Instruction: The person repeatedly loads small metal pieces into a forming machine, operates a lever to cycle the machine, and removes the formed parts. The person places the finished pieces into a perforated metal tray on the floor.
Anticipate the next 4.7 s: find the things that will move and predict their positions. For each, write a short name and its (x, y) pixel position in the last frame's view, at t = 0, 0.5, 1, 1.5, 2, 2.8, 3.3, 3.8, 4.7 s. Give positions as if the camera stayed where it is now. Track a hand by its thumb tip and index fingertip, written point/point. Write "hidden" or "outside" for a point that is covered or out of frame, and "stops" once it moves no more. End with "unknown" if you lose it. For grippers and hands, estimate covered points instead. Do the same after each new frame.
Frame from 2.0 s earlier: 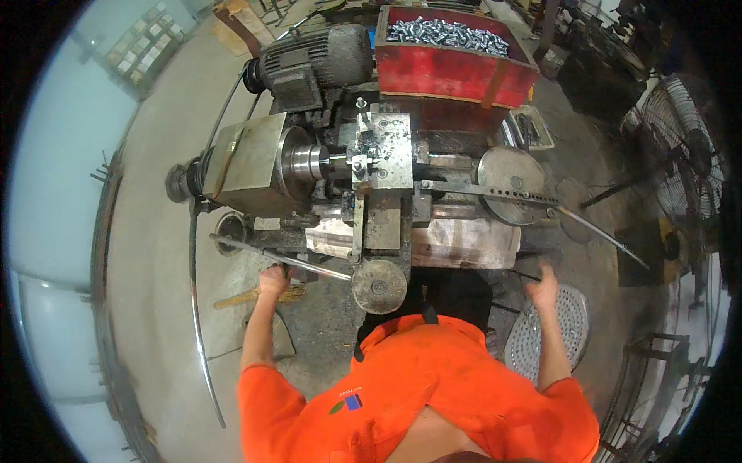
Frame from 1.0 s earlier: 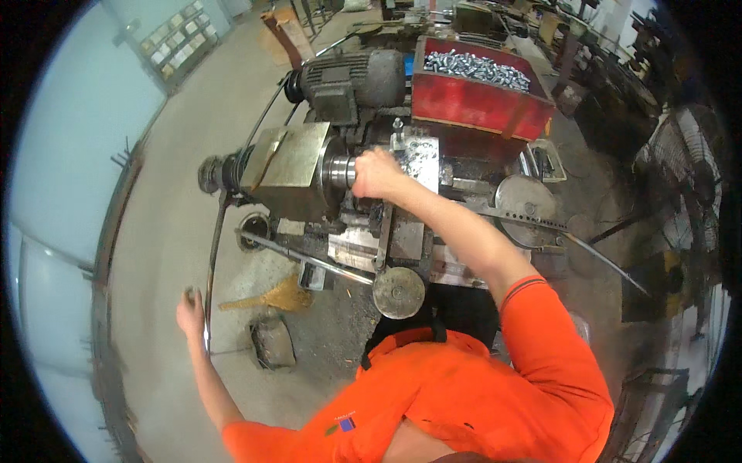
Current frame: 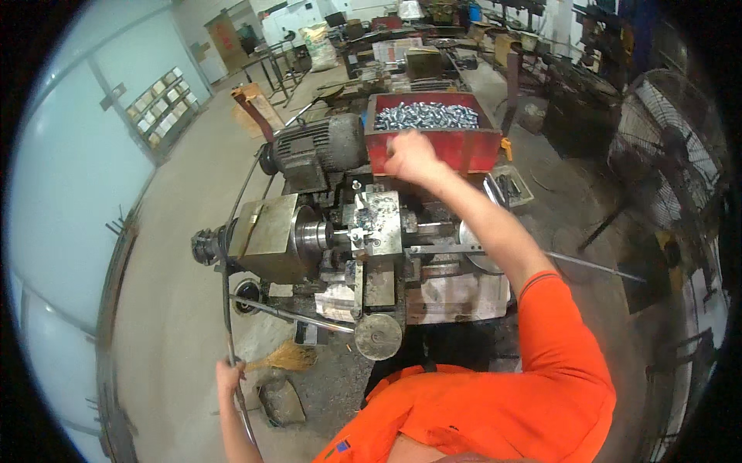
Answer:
long curved steel clamp lever: (228, 336) (221, 335) (218, 328) (229, 337) (233, 380) (233, 380) (228, 357) (190, 337) (217, 340)
small metal piece: (391, 148) (531, 348) hidden hidden hidden hidden hidden hidden hidden
small metal piece: hidden hidden hidden (551, 372) (403, 306) (348, 236) (347, 225) (356, 226) (344, 235)
left hand: (243, 362)/(240, 363) (225, 351)/(225, 352) (221, 346)/(222, 349) (240, 354)/(239, 358) (383, 301)/(390, 314) (254, 312)/(247, 305) (252, 387)/(245, 393) (192, 373)/(190, 371) (279, 325)/(271, 320)
right hand: (394, 164)/(394, 154) (530, 352)/(536, 342) (551, 381)/(553, 379) (552, 370)/(557, 366) (426, 325)/(407, 312) (354, 252)/(349, 244) (345, 240)/(344, 236) (352, 239)/(352, 234) (594, 277)/(599, 264)

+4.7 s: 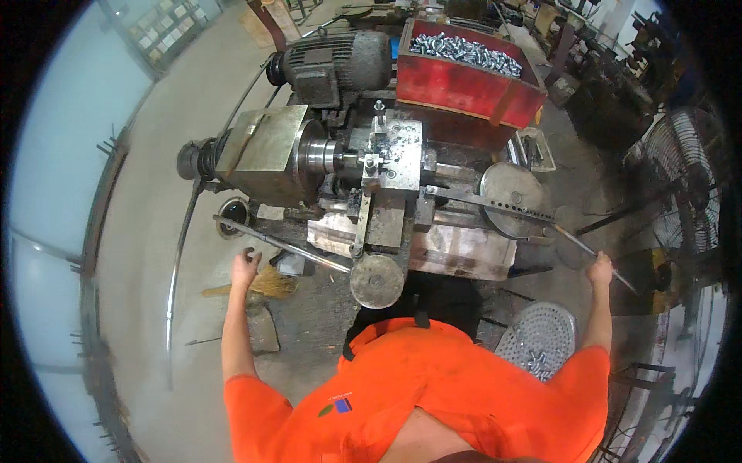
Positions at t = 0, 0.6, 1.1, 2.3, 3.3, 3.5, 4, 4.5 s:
long curved steel clamp lever: (176, 269) (176, 269) (176, 269) (176, 269) (208, 278) (207, 279) (222, 256) (217, 269)
steel feed lever with large disc: (591, 251) (521, 306) (546, 287) (593, 256) stops
small metal piece: (350, 157) (350, 157) (350, 157) (350, 157) (342, 157) (431, 77) (576, 253) hidden
left hand: (261, 255)/(253, 249) (252, 227)/(250, 225) (248, 230)/(251, 242) (290, 269)/(278, 268) (215, 313)/(220, 325) (224, 319)/(218, 328) (282, 264)/(277, 249) (304, 252)/(302, 235)
right hand: (592, 264)/(599, 252) (510, 335)/(511, 326) (546, 315)/(553, 307) (518, 251)/(518, 234) (351, 172)/(354, 162) (429, 104)/(426, 85) (572, 264)/(576, 249) (520, 359)/(525, 355)

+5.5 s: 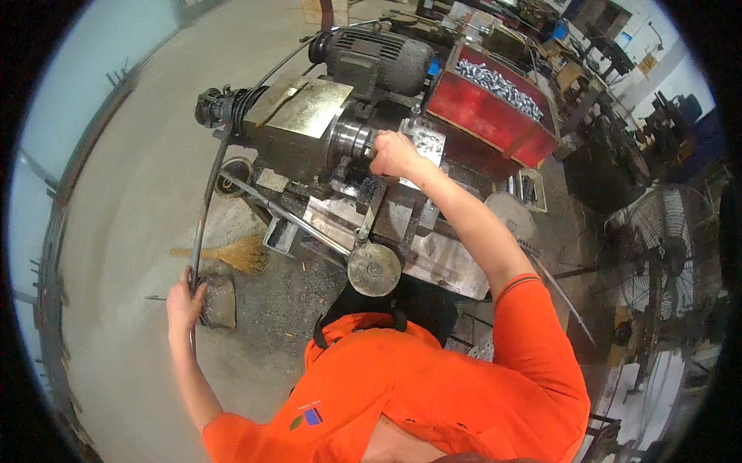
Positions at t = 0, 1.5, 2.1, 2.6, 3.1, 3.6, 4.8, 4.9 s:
long curved steel clamp lever: (199, 237) (178, 235) (178, 235) (178, 235) (178, 235) (178, 235) (167, 219) (160, 218)
steel feed lever with large disc: (562, 295) (562, 295) (550, 305) (490, 325) (534, 314) (570, 292) stops
sliding steel tool block: (425, 147) (425, 147) (414, 158) (414, 155) (421, 158) stops
left hand: (203, 285)/(187, 269) (260, 234)/(257, 225) (241, 197)/(242, 207) (255, 187)/(256, 196) (257, 187)/(257, 202) (270, 236)/(258, 229) (161, 253)/(151, 254) (155, 244)/(147, 249)
right hand: (379, 162)/(376, 156) (539, 288)/(538, 272) (553, 319)/(558, 316) (472, 352)/(472, 348) (534, 336)/(545, 327) (499, 316)/(515, 297) (364, 162)/(368, 153) (364, 162)/(369, 152)

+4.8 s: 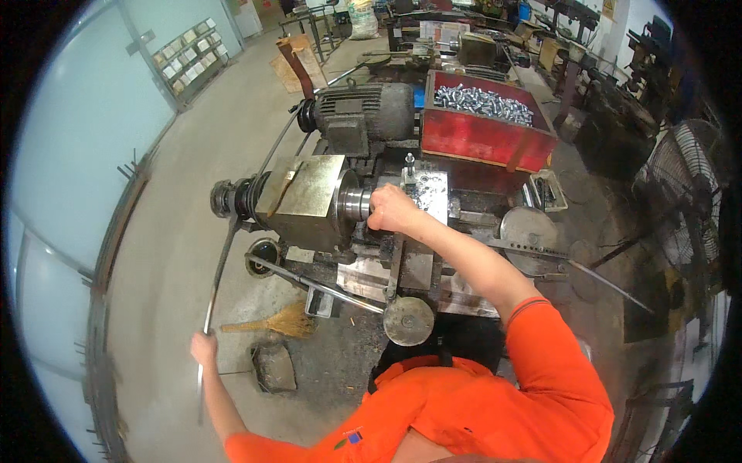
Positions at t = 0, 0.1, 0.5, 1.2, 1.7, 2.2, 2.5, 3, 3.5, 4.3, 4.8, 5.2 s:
long curved steel clamp lever: (212, 303) (205, 303) (240, 307) (252, 307) (252, 307) (252, 307) (252, 307) (252, 307) (241, 309) (212, 317) stops
steel feed lever with large disc: (612, 284) (612, 284) (612, 284) (612, 284) (612, 284) (612, 284) (612, 284) (612, 284) (612, 284) (612, 284) (611, 288) (555, 336)
small metal piece: (373, 205) (374, 205) (366, 204) (511, 234) hidden hidden hidden hidden hidden hidden hidden hidden
small metal piece: hidden hidden hidden hidden hidden (538, 388) (543, 332) (381, 203) (381, 201) (385, 206) stops
left hand: (212, 333)/(203, 334) (204, 325)/(198, 330) (250, 346)/(240, 349) (350, 275)/(348, 263) (342, 268)/(341, 268) (343, 271)/(338, 270) (360, 281)/(356, 277) (230, 337)/(226, 333) (251, 354)/(241, 350) (323, 309)/(313, 303) (283, 281)/(280, 281) (290, 266)/(290, 266)
right hand: (378, 221)/(381, 211) (379, 221)/(381, 210) (376, 224)/(375, 213) (518, 258)/(514, 234) (543, 412)/(544, 410) (536, 396)/(537, 396) (547, 337)/(548, 334) (389, 215)/(386, 210) (384, 210)/(389, 207) (478, 258)/(472, 237) (604, 295)/(613, 282) (548, 365)/(553, 358)

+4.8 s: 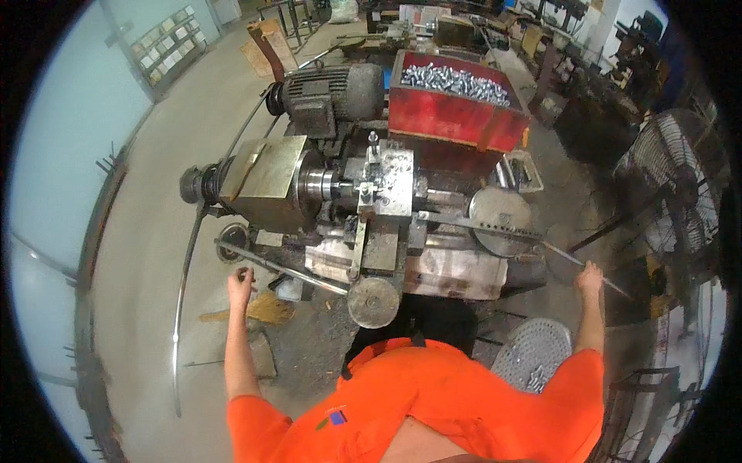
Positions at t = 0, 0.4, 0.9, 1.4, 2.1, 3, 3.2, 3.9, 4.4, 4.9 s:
long curved steel clamp lever: (181, 303) (181, 303) (181, 303) (181, 303) (181, 303) (191, 288) (210, 287) (209, 340) stops
steel feed lever with large disc: (587, 269) (529, 317) (518, 312) (587, 263) (587, 271) stops
small metal piece: (347, 185) (347, 185) (347, 185) (347, 185) (347, 185) (329, 186) (331, 185) (511, 279) hidden hidden
small metal piece: hidden hidden hidden hidden hidden hidden hidden hidden (521, 378) (484, 348)
left hand: (251, 268)/(249, 268) (256, 252)/(257, 252) (255, 254)/(257, 263) (255, 266)/(258, 269) (292, 293)/(279, 289) (197, 316)/(189, 324) (224, 321)/(215, 330) (311, 260)/(307, 251) (304, 258)/(297, 254) (338, 253)/(336, 249)
right hand: (580, 276)/(588, 263) (523, 346)/(529, 339) (510, 346)/(513, 343) (558, 264)/(575, 240) (503, 233)/(501, 213) (337, 202)/(336, 192) (339, 201)/(338, 192) (505, 290)/(510, 270) (520, 377)/(523, 376) (527, 335)/(530, 335)

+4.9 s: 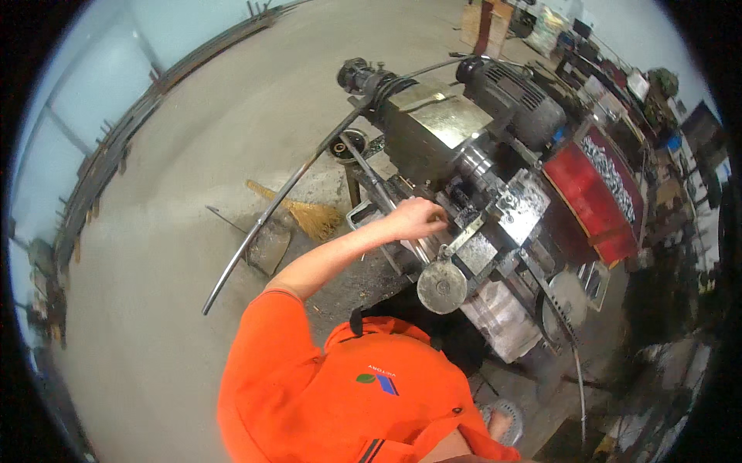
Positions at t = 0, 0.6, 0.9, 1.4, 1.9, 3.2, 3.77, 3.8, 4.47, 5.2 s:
long curved steel clamp lever: (272, 206) (272, 206) (272, 206) (272, 206) (264, 138) (269, 163) stops
short steel lever with round hub: (383, 194) (383, 194) (383, 194) (383, 194) (383, 194) (375, 197) (367, 193) (364, 193) (373, 199) (373, 199)
steel feed lever with large disc: (581, 396) (581, 396) (581, 396) (581, 396) (581, 396) (537, 403) (523, 388) (528, 391) (592, 389) (592, 389)
small metal piece: (466, 395) (474, 266) (477, 246) (485, 174) (492, 183) (483, 180) stops
left hand: (443, 225)/(441, 221) (484, 263)/(470, 272) (477, 241)/(466, 249) (263, 199)/(260, 182) (227, 164)/(228, 158) (369, 164)/(365, 175) (359, 164)/(354, 173) (357, 164)/(352, 175) (354, 209)/(344, 198) (341, 211)/(336, 202)
right hand: (493, 412)/(495, 414) (469, 291)/(475, 273) (475, 273)/(475, 257) (482, 188)/(483, 183) (486, 193)/(485, 189) (518, 419)/(528, 419) (490, 409)/(494, 407) (495, 411)/(498, 410) (531, 385)/(554, 376) (544, 248)/(551, 229)

